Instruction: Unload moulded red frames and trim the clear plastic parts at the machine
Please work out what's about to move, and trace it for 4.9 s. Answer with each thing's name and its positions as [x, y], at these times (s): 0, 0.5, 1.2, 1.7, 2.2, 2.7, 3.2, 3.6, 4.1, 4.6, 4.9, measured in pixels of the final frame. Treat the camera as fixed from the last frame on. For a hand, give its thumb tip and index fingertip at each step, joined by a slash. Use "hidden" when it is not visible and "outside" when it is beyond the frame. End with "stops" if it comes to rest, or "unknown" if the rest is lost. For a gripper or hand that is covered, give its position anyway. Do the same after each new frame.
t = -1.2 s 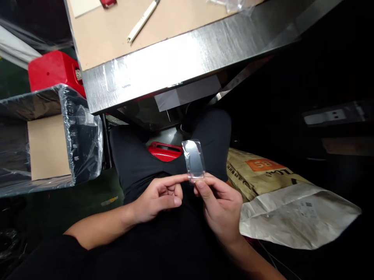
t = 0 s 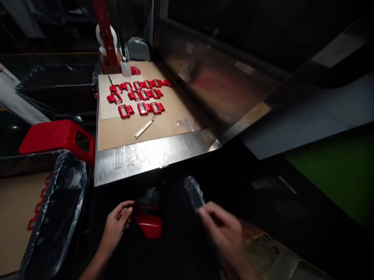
clear plastic window piece: [195, 194] [188, 130] hidden hidden hidden hidden hidden hidden hidden hidden hidden
clear plastic window piece: [158, 155] [158, 155] [158, 155] [158, 155] [153, 154] [163, 179] [183, 232] [186, 247] [197, 248] [205, 235] [202, 241]
left hand: [131, 207]/[133, 203] [108, 201]/[94, 195] [115, 208]/[106, 201] [149, 184]/[147, 182] [155, 172]/[153, 153] [151, 185]/[152, 175] [173, 234]/[172, 233] [187, 247]/[183, 253] [179, 228]/[177, 231] outside [199, 278]/[186, 270]
right hand: [201, 210]/[201, 216] [186, 132]/[193, 142] [173, 169]/[170, 173] [200, 197]/[205, 193] [198, 191]/[204, 185] [166, 183]/[166, 191] [192, 250]/[194, 266] [198, 275]/outside [197, 267]/[199, 274] [209, 255]/[207, 268] [205, 259]/[203, 274]

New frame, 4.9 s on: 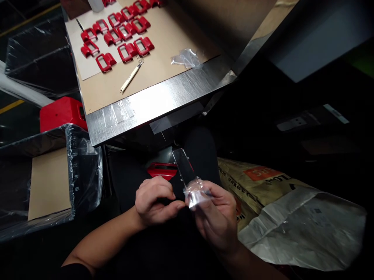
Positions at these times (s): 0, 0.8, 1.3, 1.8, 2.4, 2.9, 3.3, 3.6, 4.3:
clear plastic window piece: [185, 171] [190, 175] [242, 189] [271, 212] [243, 198] [223, 193] [220, 186] [219, 183] [210, 185]
left hand: [186, 203]/[174, 198] [198, 199]/[176, 198] [245, 218]/[214, 202] [275, 232]/[241, 216] [262, 221]/[231, 207] [208, 161]/[196, 170] [214, 216]/[222, 200] [211, 224]/[218, 207] [203, 237]/[218, 197]
right hand: [195, 189]/[192, 200] [199, 196]/[196, 204] [245, 216]/[241, 217] [269, 235]/[268, 236] [244, 223]/[246, 224] [231, 216]/[231, 219] [225, 208]/[222, 211] [224, 206]/[219, 206] [218, 207]/[213, 214]

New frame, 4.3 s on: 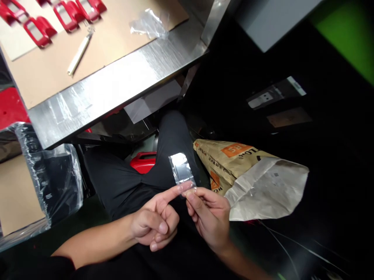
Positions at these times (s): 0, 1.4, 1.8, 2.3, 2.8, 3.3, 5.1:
clear plastic window piece: [81, 98] [102, 107] [121, 111] [158, 176] [168, 176] [155, 178] [159, 179]
left hand: [168, 230]/[189, 184] [108, 128]/[99, 104] [93, 119]/[79, 100] [155, 174]/[156, 179] [171, 184]/[170, 188] [152, 174]/[152, 171] [153, 228]/[150, 223]
right hand: [188, 193]/[184, 201] [100, 115]/[108, 123] [127, 126]/[130, 134] [167, 192]/[166, 199] [172, 193]/[168, 200] [164, 193]/[164, 199] [171, 194]/[166, 202]

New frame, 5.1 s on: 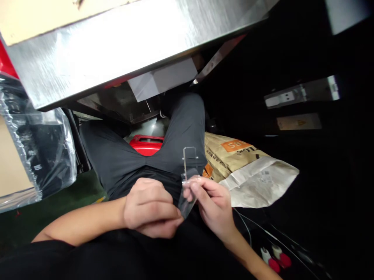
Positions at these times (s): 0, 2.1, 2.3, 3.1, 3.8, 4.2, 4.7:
clear plastic window piece: [85, 53] [85, 53] [85, 53] [71, 58] [143, 89] [172, 154] [176, 165]

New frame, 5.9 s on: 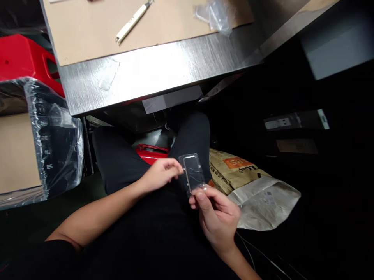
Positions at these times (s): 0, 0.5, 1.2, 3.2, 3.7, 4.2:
clear plastic window piece: [193, 174] [189, 172] [197, 175] [179, 205] [185, 209] [193, 215]
left hand: [182, 173]/[182, 176] [179, 161]/[177, 162] [203, 238]/[199, 243] [192, 247]/[191, 243] unknown
right hand: [196, 192]/[194, 197] [191, 190]/[188, 191] [204, 189]/[200, 197] unknown

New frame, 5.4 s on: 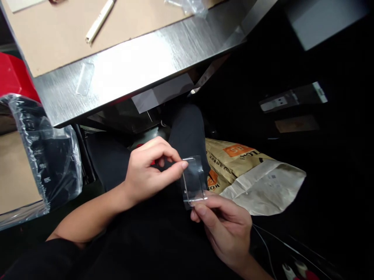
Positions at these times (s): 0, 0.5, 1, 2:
clear plastic window piece: [194, 182] [186, 181] [184, 184] [186, 180]
left hand: [187, 162]/[179, 166] [194, 177]/[176, 127] [186, 160]/[181, 158] [177, 160]/[168, 163]

